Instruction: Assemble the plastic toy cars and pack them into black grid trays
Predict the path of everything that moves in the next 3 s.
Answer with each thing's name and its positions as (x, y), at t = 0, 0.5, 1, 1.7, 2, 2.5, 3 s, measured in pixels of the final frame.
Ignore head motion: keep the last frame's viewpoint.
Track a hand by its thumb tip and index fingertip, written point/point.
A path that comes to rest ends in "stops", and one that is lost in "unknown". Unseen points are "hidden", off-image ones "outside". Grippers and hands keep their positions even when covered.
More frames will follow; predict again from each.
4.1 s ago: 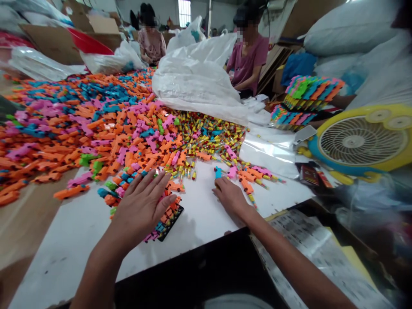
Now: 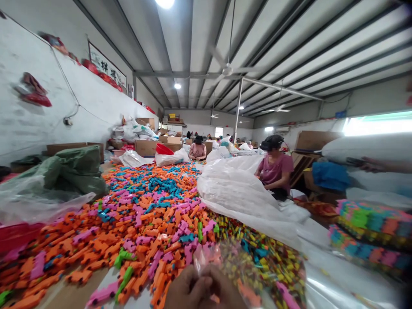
clear plastic bag: (216, 266) (221, 266) (212, 269) (200, 285) (212, 291) (195, 286) (198, 287)
right hand: (197, 300)/(203, 288) (223, 266)/(219, 263) (217, 271)/(216, 277) (217, 289)/(214, 288) (232, 279)/(225, 272) (217, 300)/(214, 293) (222, 283)/(211, 283)

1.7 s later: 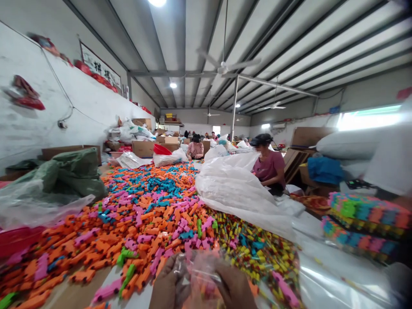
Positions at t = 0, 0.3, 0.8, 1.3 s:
clear plastic bag: (200, 276) (210, 282) (194, 277) (198, 278)
right hand: (216, 279)/(213, 279) (229, 269)/(222, 264) (216, 289)/(213, 283) (220, 273)/(210, 274)

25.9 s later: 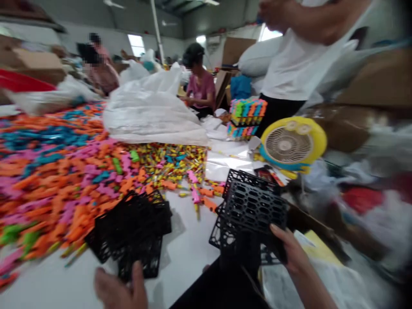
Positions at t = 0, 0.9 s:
bunch of empty black grid trays: (250, 216) (182, 179)
right hand: (269, 224)/(263, 219) (242, 184)/(240, 180)

